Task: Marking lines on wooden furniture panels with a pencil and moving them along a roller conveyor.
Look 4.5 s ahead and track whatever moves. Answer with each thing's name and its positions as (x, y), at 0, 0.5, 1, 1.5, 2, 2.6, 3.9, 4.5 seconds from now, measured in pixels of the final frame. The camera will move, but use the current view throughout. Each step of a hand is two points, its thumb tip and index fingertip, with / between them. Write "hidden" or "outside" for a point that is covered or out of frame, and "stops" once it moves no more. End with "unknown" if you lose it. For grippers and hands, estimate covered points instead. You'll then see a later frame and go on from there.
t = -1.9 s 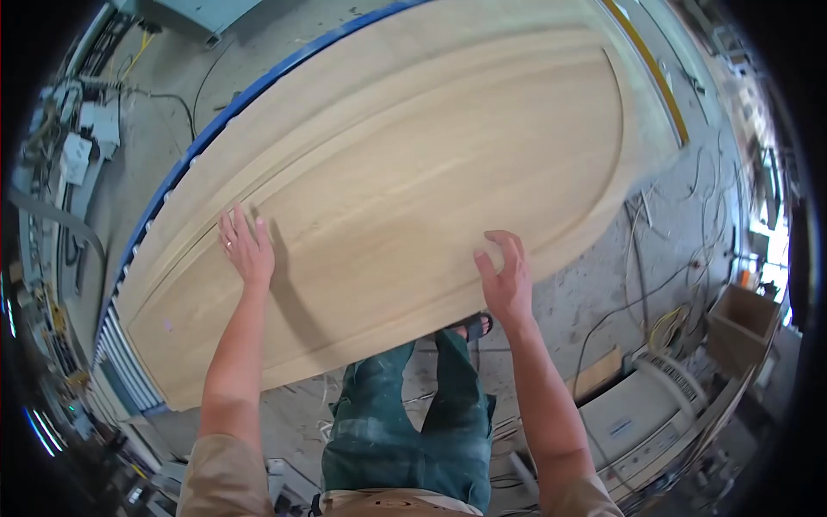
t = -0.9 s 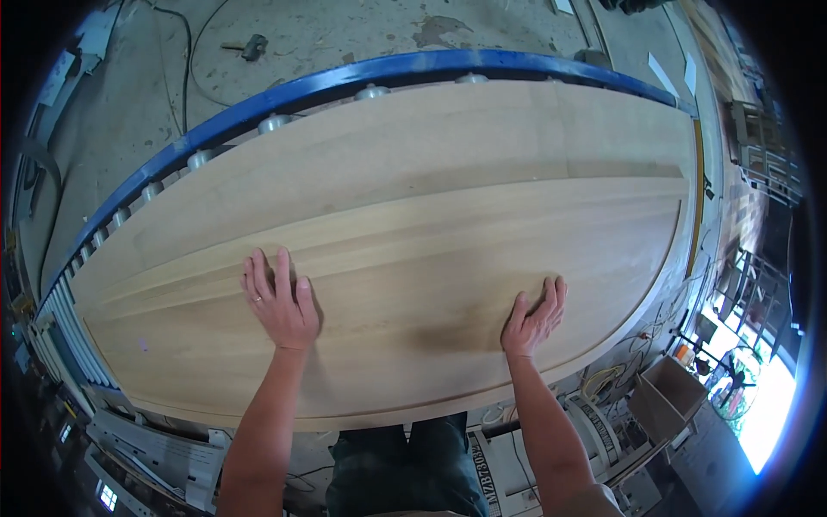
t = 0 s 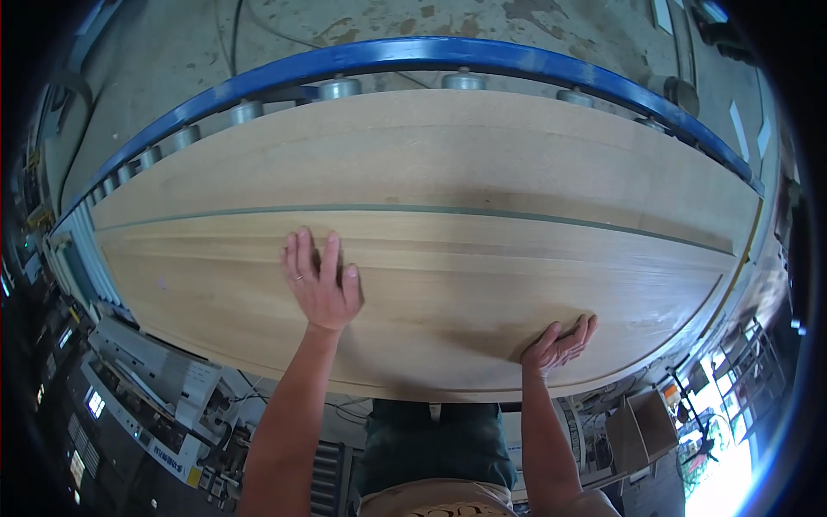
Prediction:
arched wooden door panel: (401, 304) (503, 305) (521, 312) (596, 332) (635, 330) (627, 329) (609, 313) (599, 297)
left hand: (350, 267)/(332, 233) (345, 258)/(330, 229) (343, 252)/(326, 223) (595, 245)/(601, 212) (697, 230)/(692, 213) (693, 230)/(690, 211) (693, 208)/(690, 185) (693, 213)/(690, 189)
right hand: (558, 324)/(586, 317) (551, 316)/(583, 311) (551, 315)/(582, 310) (572, 387)/(592, 372) (608, 383)/(604, 370) (613, 387)/(613, 369) stops

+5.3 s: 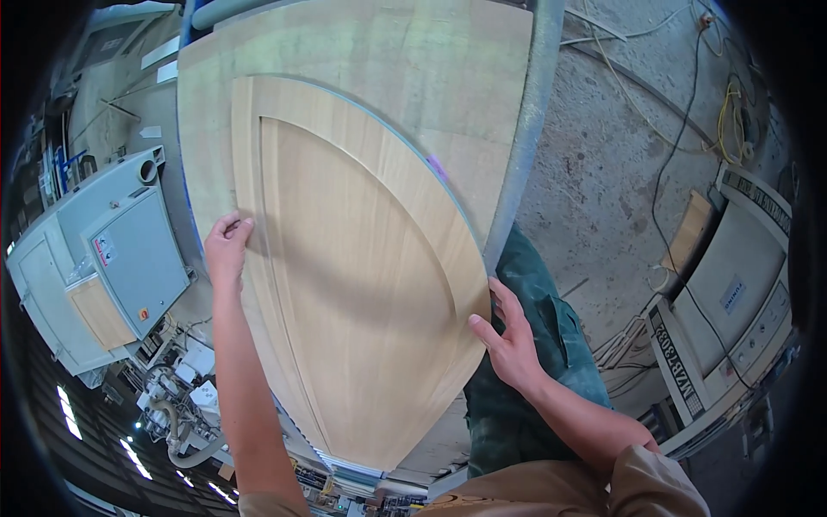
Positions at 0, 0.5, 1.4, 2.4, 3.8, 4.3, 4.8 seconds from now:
arched wooden door panel: (355, 291) (358, 289) (363, 434) (353, 423) (333, 410) stops
left hand: (250, 222)/(240, 215) (252, 225)/(243, 218) (397, 442)/(394, 441) (398, 460)/(403, 458) (395, 461)/(396, 462) stops
right hand: (476, 320)/(492, 281) (478, 323)/(492, 283) (453, 373)/(457, 336) (319, 437)/(309, 435) (305, 426)/(293, 422) stops

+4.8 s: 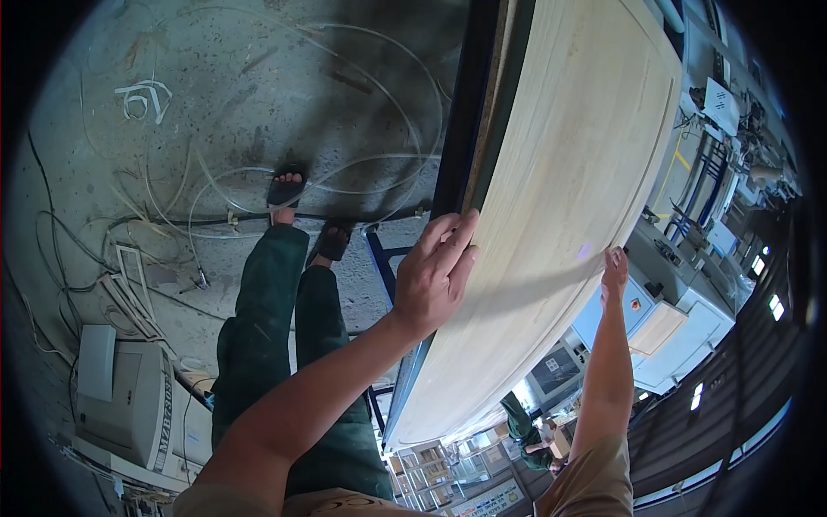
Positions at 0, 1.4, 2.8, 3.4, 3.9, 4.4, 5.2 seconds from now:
arched wooden door panel: (545, 246) (540, 217) (637, 91) (667, 107) (437, 365) stops
left hand: (476, 252)/(477, 213) outside outside outside unknown
right hand: (608, 249)/(618, 245) (609, 238)/(627, 231) (560, 110)/(588, 104) (573, 101)/(596, 100) (324, 319)/(327, 311) (65, 322)/(67, 306) (152, 430)/(154, 423)

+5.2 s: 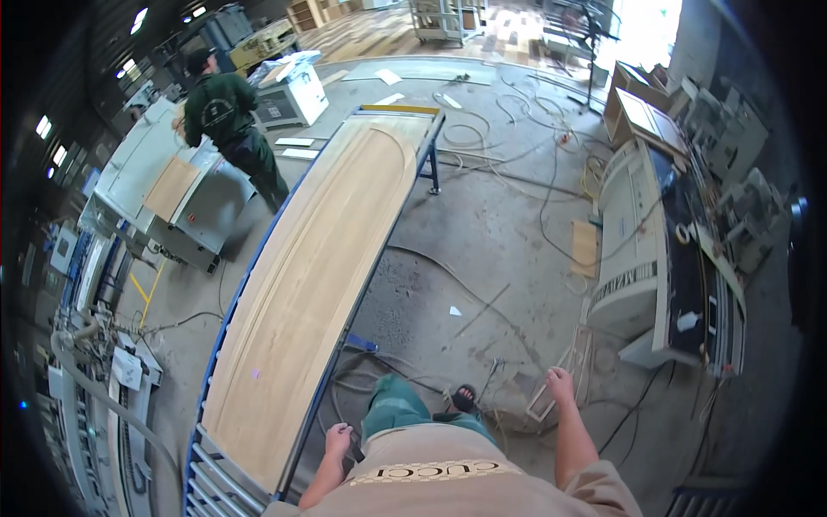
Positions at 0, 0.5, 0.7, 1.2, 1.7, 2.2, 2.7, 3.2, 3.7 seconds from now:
left hand: (350, 426)/(348, 425) (360, 354)/(340, 339) (366, 311)/(351, 296) (418, 205)/(412, 204) (382, 227)/(377, 230) (393, 256)/(393, 264) (457, 240)/(459, 253) (417, 232)/(418, 240) (401, 237)/(403, 242)
right hand: (547, 373)/(544, 372) (520, 423)/(522, 424) (532, 402)/(534, 404) (533, 256)/(534, 260) (535, 258)/(535, 263) (502, 166)/(503, 172) (457, 149)/(457, 154) (472, 132)/(474, 136) (471, 144)/(473, 149)

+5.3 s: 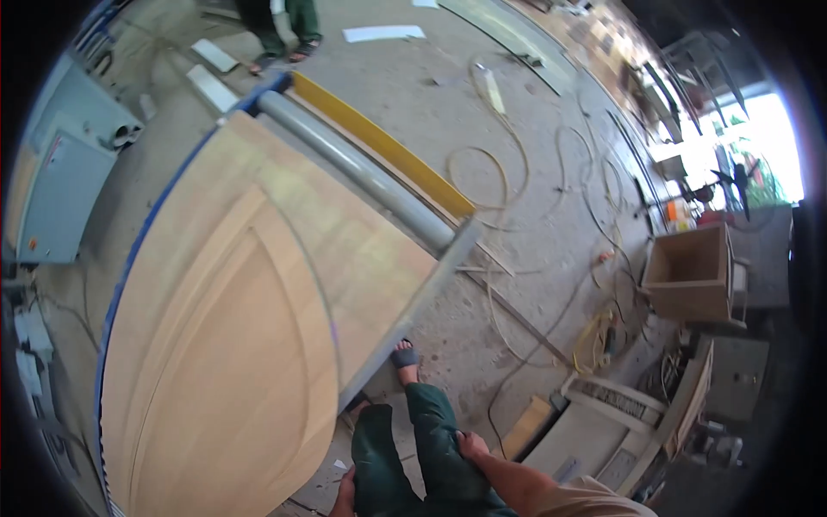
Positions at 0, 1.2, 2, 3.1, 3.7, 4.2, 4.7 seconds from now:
left hand: (352, 464)/(364, 468) (324, 475)/(316, 461) (372, 493)/(362, 489) outside outside unknown
right hand: (456, 433)/(462, 437) (426, 330)/(424, 319) (522, 311)/(519, 310) outside unknown

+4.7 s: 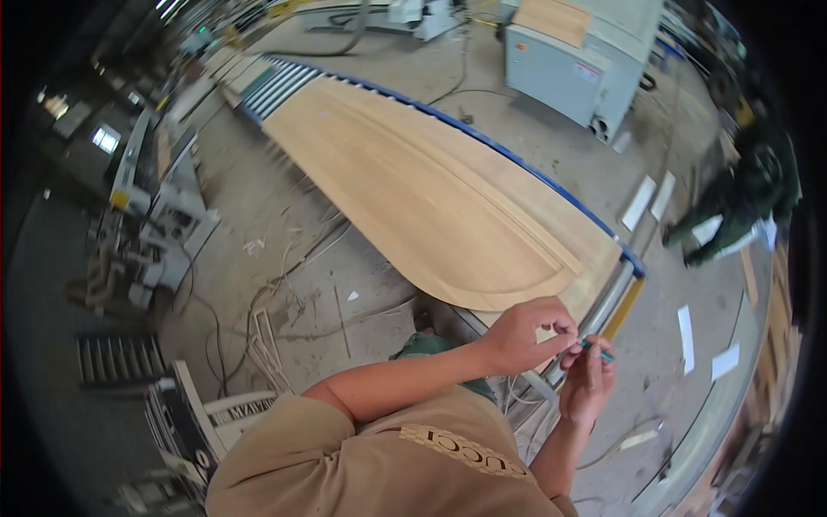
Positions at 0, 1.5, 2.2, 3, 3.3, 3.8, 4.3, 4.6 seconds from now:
arched wooden door panel: (413, 207) (413, 207) (413, 207) (413, 207) (413, 207) (413, 207) (303, 104) (306, 103)
green pencil: (594, 350) (303, 176) (282, 129) (250, 141) (248, 149) (246, 143) (240, 141) hidden
left hand: (567, 338)/(566, 336) (273, 299)/(276, 304) (226, 238)/(228, 242) (256, 103)/(259, 104) (279, 95)/(282, 95) (290, 85)/(294, 87) (295, 94)/(299, 94) (293, 93)/(298, 95)
right hand: (597, 347)/(590, 338) (299, 172)/(300, 177) (280, 129)/(280, 132) (248, 140)/(250, 142) (246, 148)/(248, 150) (245, 141)/(246, 144) (240, 139)/(241, 142) (246, 139)/(247, 140)

